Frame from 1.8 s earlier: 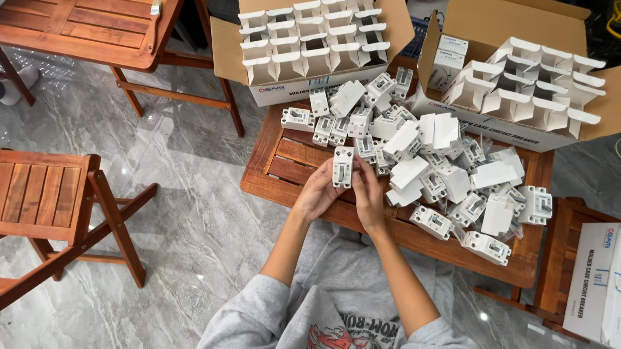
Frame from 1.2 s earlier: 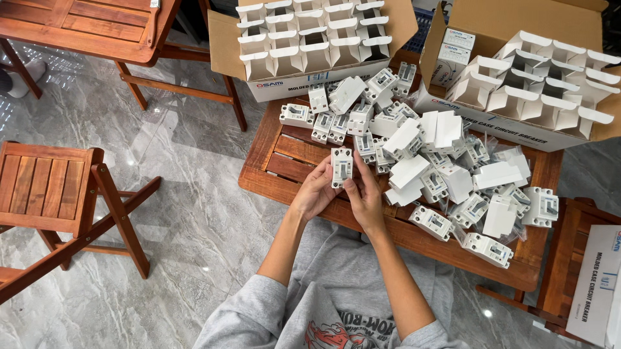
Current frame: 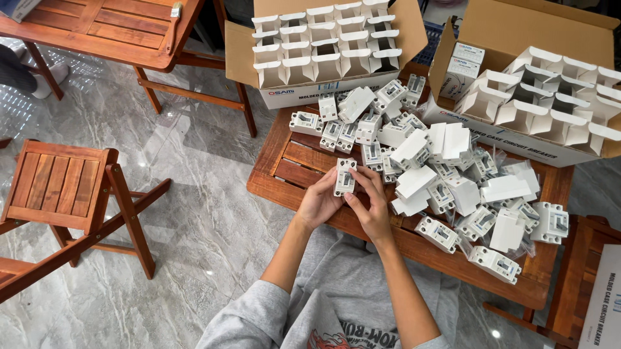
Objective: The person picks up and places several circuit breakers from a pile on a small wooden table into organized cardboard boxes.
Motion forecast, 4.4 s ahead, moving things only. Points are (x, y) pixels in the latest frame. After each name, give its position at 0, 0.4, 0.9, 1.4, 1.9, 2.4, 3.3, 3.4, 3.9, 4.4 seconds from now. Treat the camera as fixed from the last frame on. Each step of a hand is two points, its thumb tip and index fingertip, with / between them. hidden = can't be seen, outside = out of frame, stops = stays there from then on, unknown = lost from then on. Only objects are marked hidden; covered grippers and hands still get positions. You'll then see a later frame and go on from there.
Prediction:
right hand: (347, 193)/(351, 169) (345, 193)/(349, 171) (342, 192)/(345, 174) (342, 192)/(345, 176) (342, 192)/(343, 182) (341, 194)/(358, 165) stops

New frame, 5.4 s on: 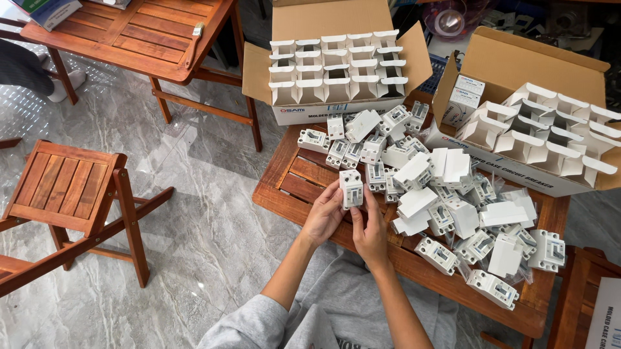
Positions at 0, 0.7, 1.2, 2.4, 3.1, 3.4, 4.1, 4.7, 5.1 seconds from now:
right hand: (353, 208)/(365, 185) (342, 210)/(356, 187) (339, 210)/(356, 187) (354, 209)/(370, 186) (354, 206)/(370, 184) (357, 205)/(370, 182) (349, 209)/(363, 184) (355, 207)/(367, 183) (357, 206)/(365, 184)

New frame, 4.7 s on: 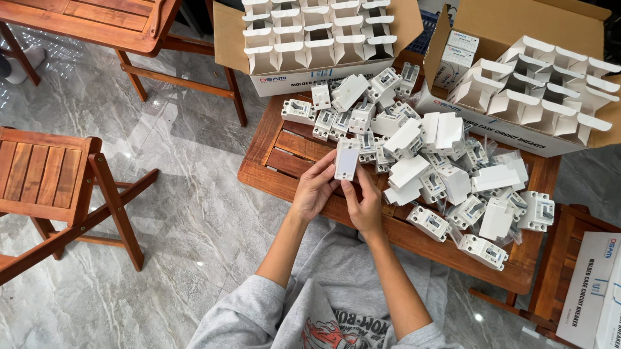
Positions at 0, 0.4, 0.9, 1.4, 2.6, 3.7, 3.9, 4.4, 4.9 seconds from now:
white circuit breaker: (346, 159) (345, 159) (345, 160) (348, 155) (354, 165) (347, 172) (347, 172) (351, 169) (344, 176)
left hand: (332, 166)/(334, 151) (334, 168)/(334, 150) (335, 167)/(336, 149) (336, 169)/(335, 151) (335, 168)/(336, 159) (335, 172)/(337, 153) (335, 170)/(339, 151) (351, 186)/(342, 155) (350, 188)/(341, 165)
right hand: (344, 180)/(355, 154) (345, 179)/(353, 155) (346, 178)/(352, 155) (356, 179)/(364, 156) (361, 175)/(365, 162) (340, 184)/(356, 157) (339, 183)/(356, 157) (363, 179)/(372, 162) (345, 186)/(355, 159)

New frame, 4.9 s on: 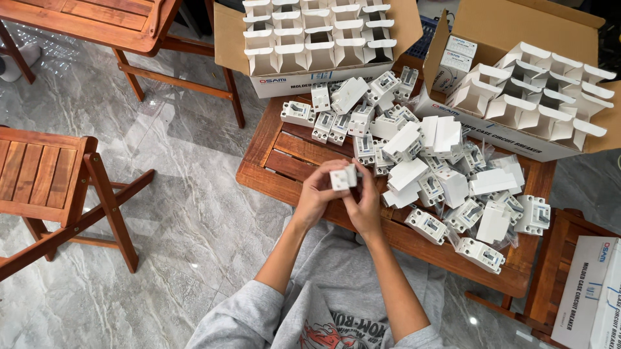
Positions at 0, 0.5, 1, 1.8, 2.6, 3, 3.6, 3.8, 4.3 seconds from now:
white circuit breaker: (343, 177) (344, 178) (343, 169) (354, 175) (347, 173) (360, 181) (371, 182) (368, 180) (360, 177)
small white cardboard box: (491, 77) (491, 77) (491, 77) (491, 77) (491, 77) (491, 77) (499, 79) (484, 78) (489, 53)
left hand: (349, 190)/(341, 167) (352, 191)/(345, 165) (348, 184)/(340, 152) (340, 175)/(346, 157) (341, 177)/(343, 155) (350, 180)/(357, 167) (517, 89)/(501, 82) (509, 89)/(480, 86) (488, 54)/(487, 47)
right hand: (345, 188)/(355, 161) (343, 192)/(353, 161) (354, 180)/(362, 159) (369, 175)/(365, 159) (339, 185)/(352, 162) (349, 187)/(363, 166) (358, 187)/(367, 166) (357, 184)/(367, 166) (350, 185)/(363, 166)

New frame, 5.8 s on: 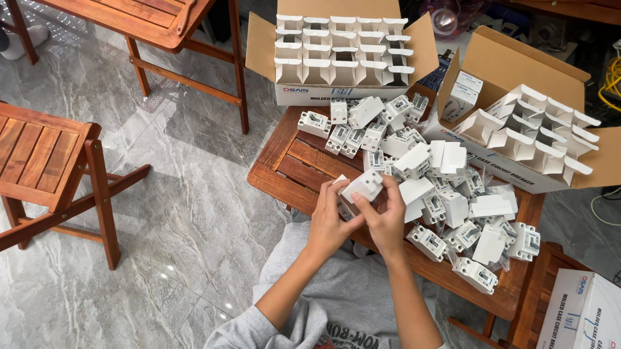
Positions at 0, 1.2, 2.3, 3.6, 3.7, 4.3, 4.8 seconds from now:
white circuit breaker: (363, 188) (354, 196) (354, 199) (358, 199) stops
small white cardboard box: (346, 198) (355, 197) (354, 197) (361, 199) stops
small clear bag of screws: hidden hidden hidden (442, 160) (439, 163) (417, 175) (396, 184)
left hand: (367, 215)/(347, 184) (366, 215)/(345, 186) (363, 218)/(356, 196) (367, 217)/(364, 192) stops
right hand: (355, 197)/(371, 179) (350, 210)/(362, 199) (500, 164)/(499, 156) (456, 157)/(453, 151) (452, 160)/(450, 151) (418, 179)/(416, 171) (394, 191)/(393, 178)

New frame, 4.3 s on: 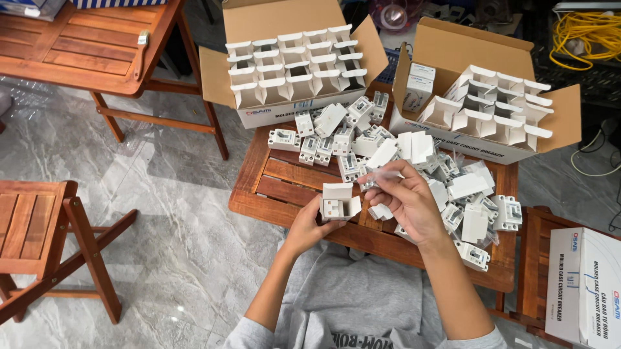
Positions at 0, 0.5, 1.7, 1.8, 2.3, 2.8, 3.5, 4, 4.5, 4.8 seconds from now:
small white cardboard box: (339, 207) (339, 204) (336, 205) (337, 206) (336, 209) (337, 208) (388, 184) (453, 62) (449, 73) (442, 85)
small clear bag of screws: (379, 177) (363, 190) (343, 208) (346, 210) hidden hidden hidden hidden hidden hidden
left hand: (344, 224)/(337, 201) (345, 222)/(337, 199) (336, 221)/(314, 194) (334, 224)/(318, 204) (330, 218)/(322, 216) (332, 219)/(332, 212) (368, 205)/(370, 174) (437, 153)/(422, 124) (434, 154)/(416, 130) (434, 151)/(417, 129)
right hand: (381, 181)/(378, 173) (362, 197)/(359, 184) (344, 208)/(347, 203) (353, 214)/(355, 200) (342, 225)/(347, 220) (342, 220)/(340, 213) (390, 199)/(398, 174) (448, 72)/(453, 48) (446, 82)/(456, 62) (438, 93)/(449, 72)

